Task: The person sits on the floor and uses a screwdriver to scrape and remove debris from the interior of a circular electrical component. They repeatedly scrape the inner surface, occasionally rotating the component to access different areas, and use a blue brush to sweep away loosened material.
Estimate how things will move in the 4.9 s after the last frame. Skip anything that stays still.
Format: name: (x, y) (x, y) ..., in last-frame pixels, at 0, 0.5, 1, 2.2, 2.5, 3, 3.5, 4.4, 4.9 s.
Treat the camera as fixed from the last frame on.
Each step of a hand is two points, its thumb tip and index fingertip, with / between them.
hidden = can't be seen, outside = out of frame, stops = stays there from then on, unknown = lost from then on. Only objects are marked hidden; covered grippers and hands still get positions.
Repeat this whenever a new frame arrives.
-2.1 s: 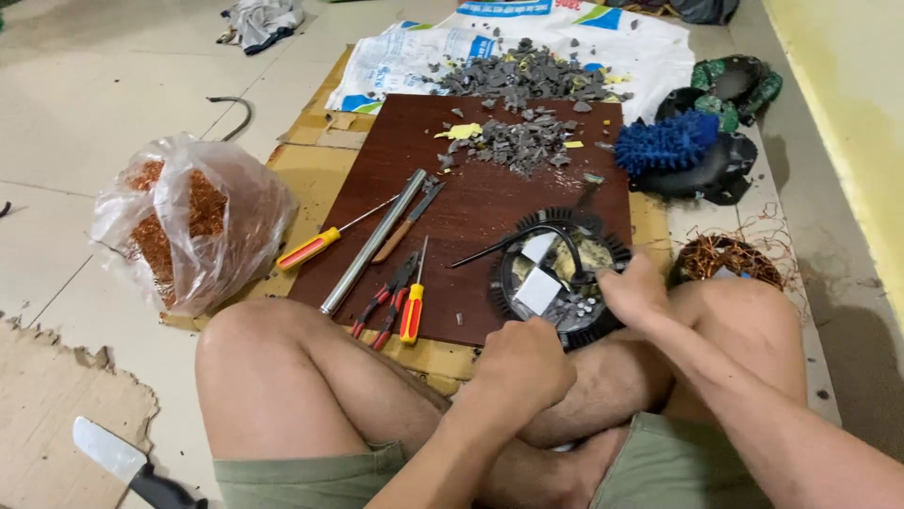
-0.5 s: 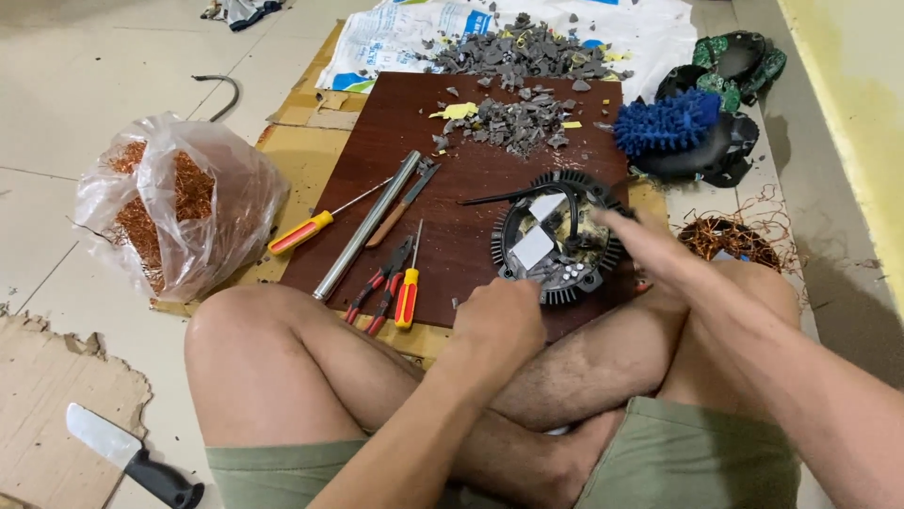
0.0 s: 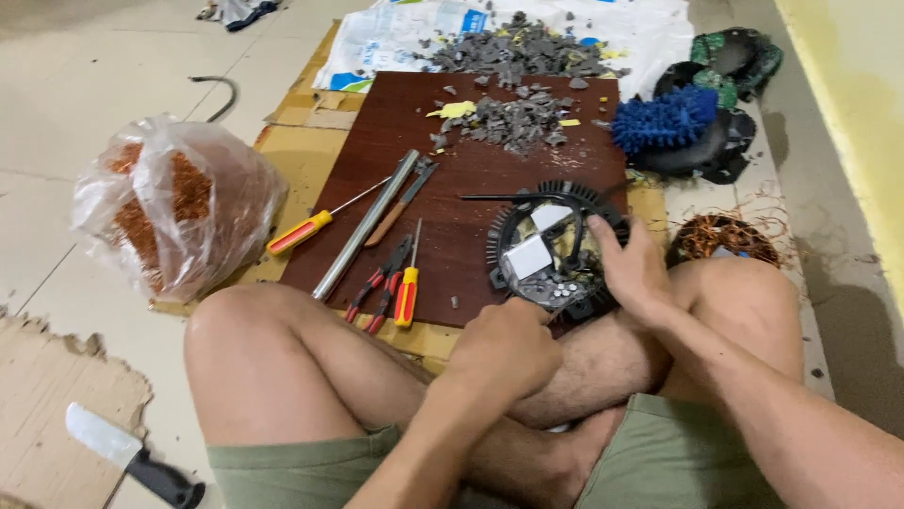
round black finned electrical component with cable: (557, 252) (562, 255) (560, 257) (573, 260) (568, 248) (562, 256) (569, 263) (562, 262) (565, 252)
long screwdriver with dark handle: (540, 314) (526, 308) hidden (556, 327) (524, 315) (529, 322) (535, 330) (525, 334) hidden
left hand: (538, 333)/(542, 336) (517, 305)/(516, 314) (568, 346)/(569, 349) (572, 374)/(549, 343) (519, 358)/(518, 323) (536, 328)/(524, 326) (526, 364)/(530, 351) (511, 366)/(520, 339) (526, 333)/(538, 346)
right hand: (584, 221)/(606, 230) (606, 204)/(630, 221) (611, 206)/(635, 223) (608, 195)/(626, 200) (625, 196)/(635, 210) (602, 195)/(623, 202) (610, 215)/(618, 225) (599, 214)/(620, 216) (610, 204)/(626, 218)

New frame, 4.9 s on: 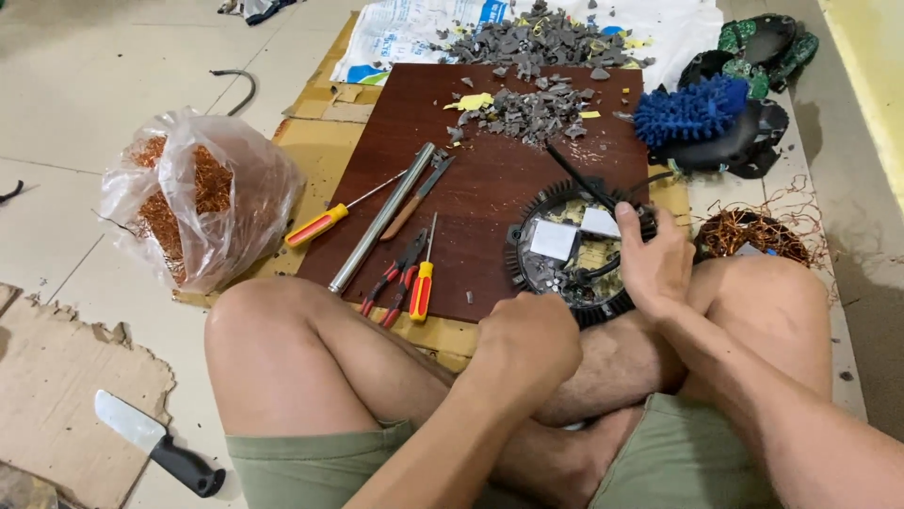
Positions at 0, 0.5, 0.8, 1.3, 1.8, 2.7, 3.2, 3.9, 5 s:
left hand: (539, 332)/(551, 345) (584, 326)/(577, 340) (573, 338)/(569, 343) (542, 346)/(536, 326) (514, 336)/(513, 306) (513, 349)/(520, 313) (510, 350)/(514, 305) (511, 347)/(505, 328) (502, 310)/(503, 308)
right hand: (625, 201)/(642, 216) (633, 202)/(658, 211) (638, 195)/(659, 206) (602, 215)/(626, 220) (601, 223)/(634, 218) (583, 280)/(572, 272) (614, 243)/(613, 227) (643, 238)/(659, 227) (610, 238)/(627, 204)

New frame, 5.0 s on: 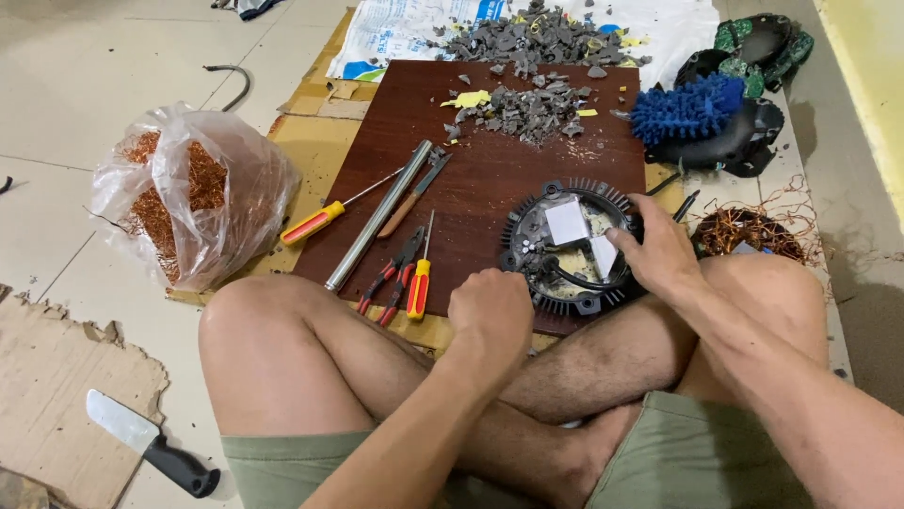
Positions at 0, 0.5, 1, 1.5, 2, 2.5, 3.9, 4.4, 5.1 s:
long screwdriver with dark handle: hidden (488, 270) (507, 282) (503, 304) (505, 280) hidden (506, 253) (497, 269) (487, 288)
left hand: (501, 309)/(503, 307) (476, 281)/(490, 278) (496, 291)/(500, 286) (493, 331)/(494, 330) (482, 295)/(475, 295) (484, 291)/(492, 296) (484, 262)/(481, 245) (508, 272)/(511, 274) (473, 293)/(486, 295)
right hand: (610, 236)/(627, 201) (614, 227)/(627, 193) (624, 225)/(625, 194) (608, 237)/(616, 206) (619, 218)/(618, 186) (553, 282)/(536, 333) (607, 211)/(630, 223) (595, 214)/(621, 219) (600, 210)/(623, 217)

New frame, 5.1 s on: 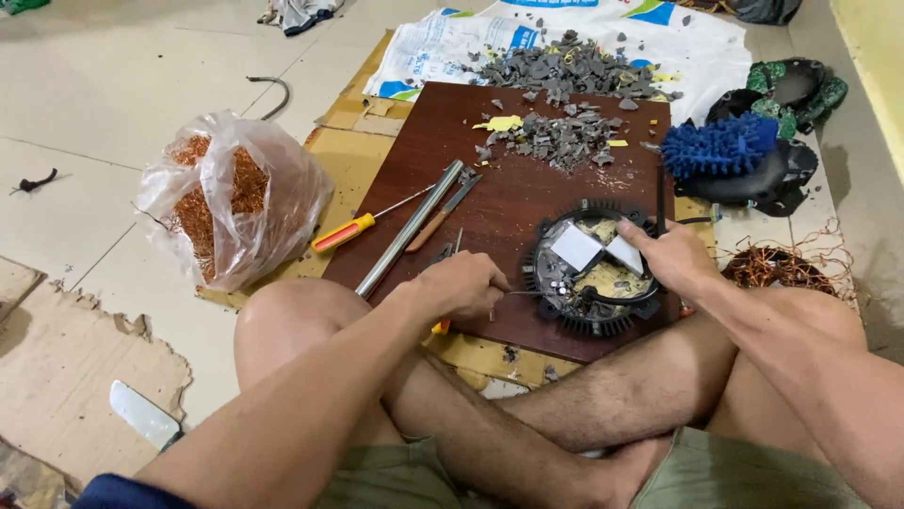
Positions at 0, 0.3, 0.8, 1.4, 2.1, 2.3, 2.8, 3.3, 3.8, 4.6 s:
round black finned electrical component with cable: (593, 269) (594, 263) (592, 269) (589, 263) (583, 278) (577, 280) (575, 271) (577, 271) (586, 269) (587, 268)
long screwdriver with dark handle: (506, 293) (524, 296) (511, 294) (495, 292) (502, 308) (504, 317) (518, 307) (497, 300) (500, 299) (504, 302)
left hand: (493, 296)/(504, 299) (510, 303)/(518, 306) (517, 314)/(518, 322) (486, 298)/(499, 298) (487, 314)/(493, 315) (481, 329)/(471, 324) (508, 308)/(479, 323) (487, 306)/(470, 322) (489, 305)/(476, 318) (494, 310)/(478, 322)
right hand: (624, 221)/(646, 229) (619, 226)/(649, 229) (625, 238)/(645, 241) (621, 231)/(644, 233) (597, 231)/(622, 237) (590, 240)/(606, 227) (592, 225)/(606, 245) (608, 243)/(648, 220) (569, 312)/(560, 304) (577, 316)/(563, 304)

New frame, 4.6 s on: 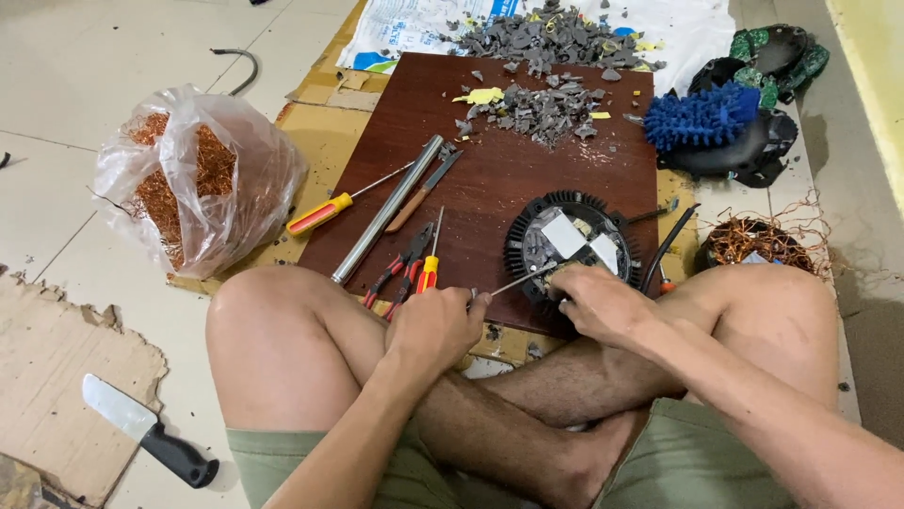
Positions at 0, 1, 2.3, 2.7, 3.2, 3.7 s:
long screwdriver with dark handle: (490, 294) (489, 294) (526, 330) (576, 315) hidden hidden
left hand: (480, 302)/(465, 314) (479, 297)/(460, 316) (518, 343)/(531, 336) (565, 330)/(576, 328) (557, 326)/(572, 331) (642, 328)/(643, 339)
right hand: (562, 306)/(549, 294) (723, 237)/(714, 226) (631, 243)/(647, 243) (626, 239)/(641, 236) (652, 203)/(640, 224) (637, 206)/(648, 218)

